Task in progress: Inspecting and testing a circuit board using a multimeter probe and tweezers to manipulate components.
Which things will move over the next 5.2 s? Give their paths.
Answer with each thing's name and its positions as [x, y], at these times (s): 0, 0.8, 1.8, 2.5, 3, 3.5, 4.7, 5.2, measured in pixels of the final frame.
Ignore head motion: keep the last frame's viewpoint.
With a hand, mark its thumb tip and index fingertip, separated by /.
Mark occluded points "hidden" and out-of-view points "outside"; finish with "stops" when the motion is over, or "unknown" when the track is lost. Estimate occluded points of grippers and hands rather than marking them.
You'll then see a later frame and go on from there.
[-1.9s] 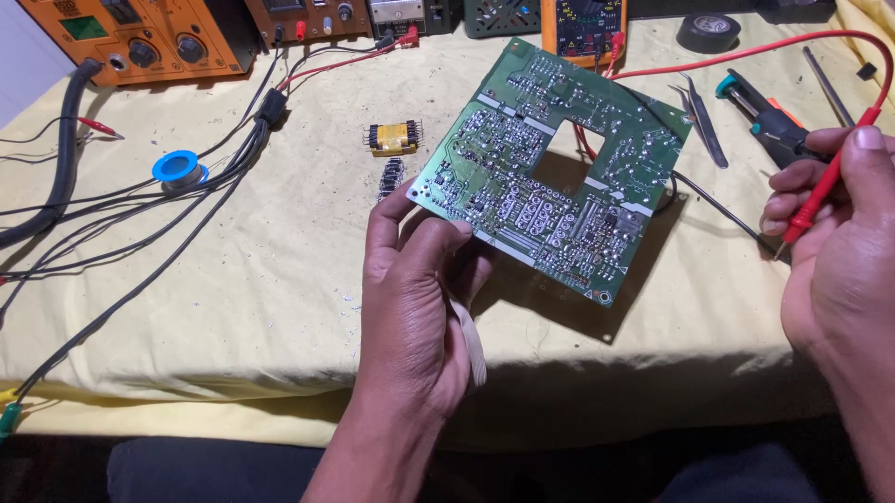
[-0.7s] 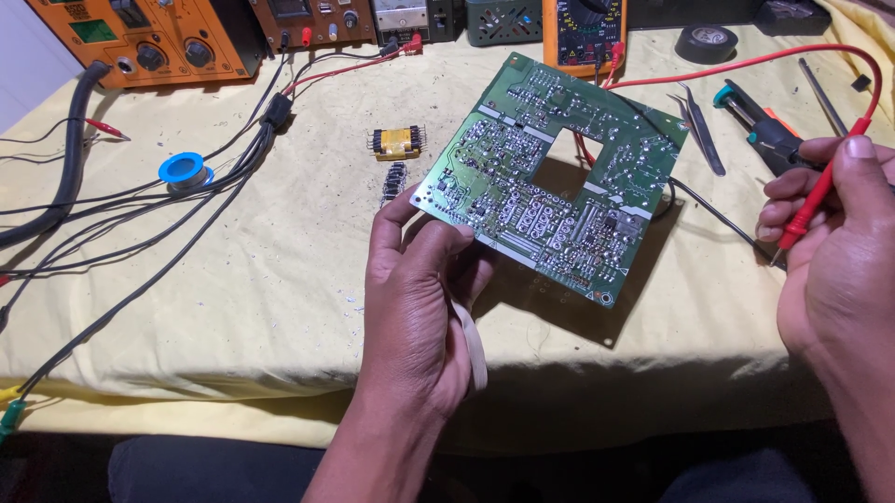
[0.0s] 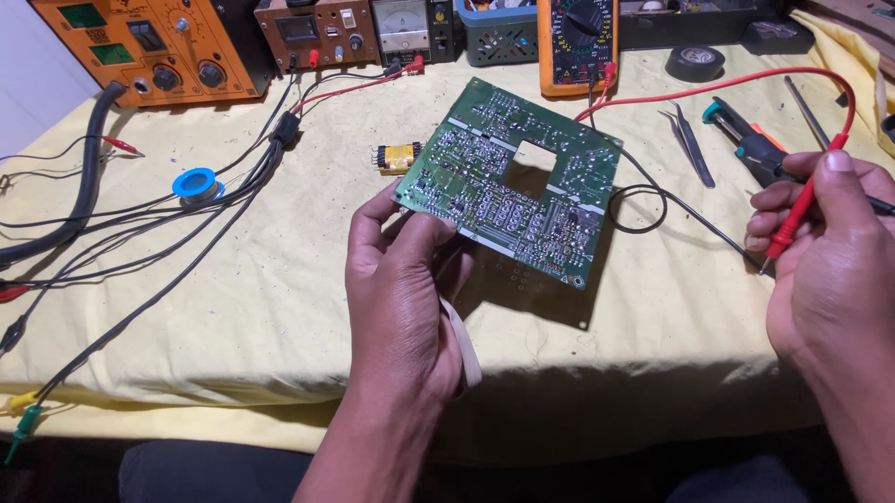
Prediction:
circuit board with ribbon cable: [513, 182] [488, 157] [615, 185] [608, 227] [611, 239] [609, 239] [599, 240] [599, 242]
red multimeter probe: [800, 210] [810, 208] [791, 162] [751, 207] [749, 203] [748, 202] [693, 202] [675, 207]
black multimeter probe: [839, 193] [864, 196] [857, 125] [797, 180] [792, 184] [788, 187] [761, 187] [749, 177]
left hand: [446, 223]/[408, 185] [474, 202]/[454, 135] [663, 288]/[713, 213] [702, 315]/[728, 256] [529, 246]/[533, 211] [552, 278]/[529, 219] [554, 281]/[536, 239] [552, 285]/[535, 242]
right hand: [827, 156]/[803, 169] [833, 158]/[798, 172] [828, 102]/[809, 107] [766, 156]/[751, 165] [764, 162]/[755, 175] [759, 161]/[748, 174] [716, 191]/[741, 155] [797, 137]/[730, 205]

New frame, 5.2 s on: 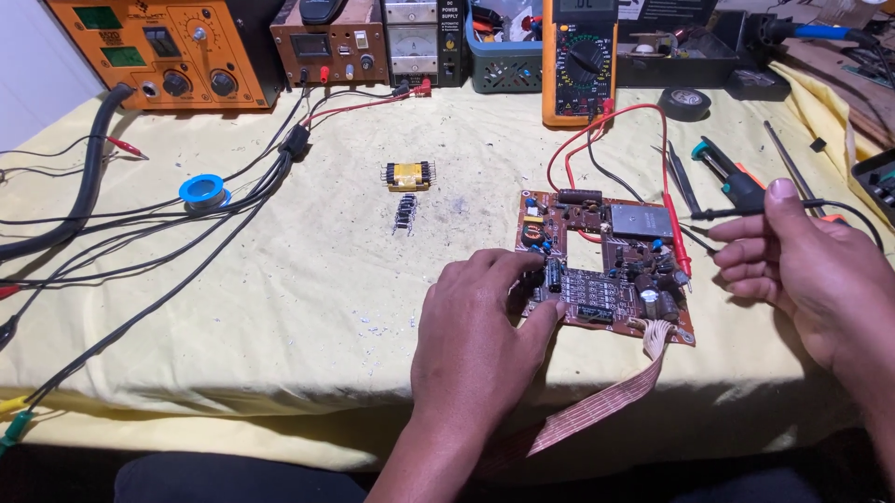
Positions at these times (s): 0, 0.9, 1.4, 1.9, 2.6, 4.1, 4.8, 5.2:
circuit board with ribbon cable: [601, 264] [597, 262] [598, 259] [604, 263] [604, 264] [559, 227] [551, 232] [552, 231]
black multimeter probe: [741, 211] [694, 270] [694, 270] [694, 270] [694, 270] hidden hidden hidden
left hand: [556, 303]/[540, 262] [553, 301]/[540, 269] [553, 298]/[541, 269] [560, 301]/[552, 278] [553, 301]/[537, 261] [528, 242]/[511, 213] [519, 283]/[499, 231] [500, 285]/[494, 237]

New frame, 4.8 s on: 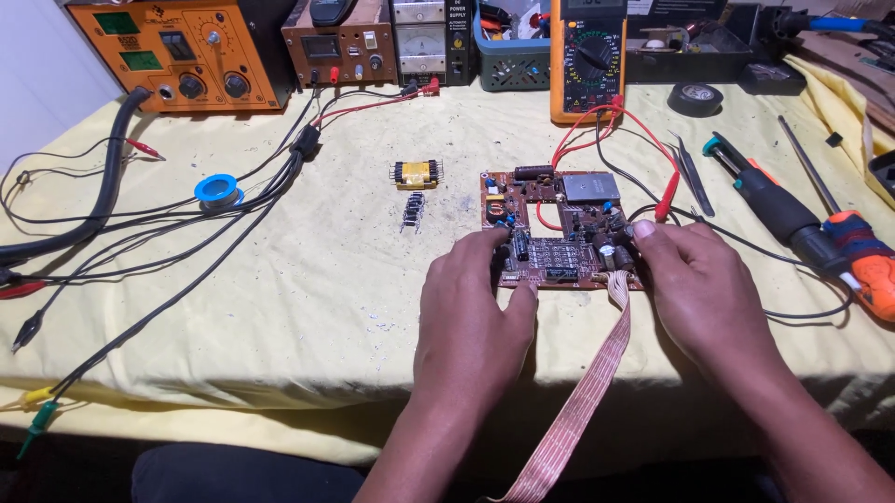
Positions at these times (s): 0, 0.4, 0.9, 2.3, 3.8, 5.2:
left hand: [524, 281]/[504, 230] [505, 283]/[499, 235] [508, 279]/[506, 260] [499, 277]/[504, 277] [498, 275]/[505, 271] [513, 280]/[517, 251]
right hand: [646, 223]/[651, 281] [647, 228]/[639, 271] [643, 229]/[631, 248] [652, 244]/[635, 241] [653, 250]/[634, 239] [656, 250]/[634, 241]

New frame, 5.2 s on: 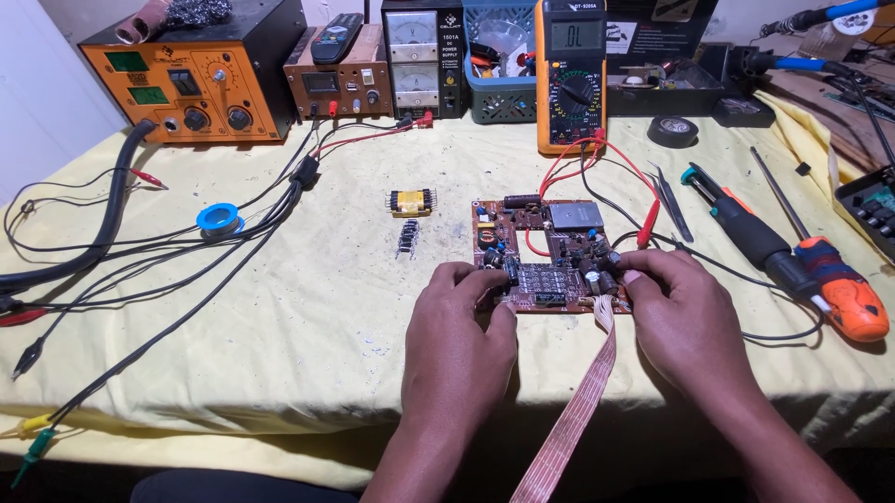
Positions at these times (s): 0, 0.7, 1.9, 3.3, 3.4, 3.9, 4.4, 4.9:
left hand: [502, 304]/[506, 276] [501, 304]/[506, 278] [490, 298]/[495, 267] [388, 207]/[385, 194] stops

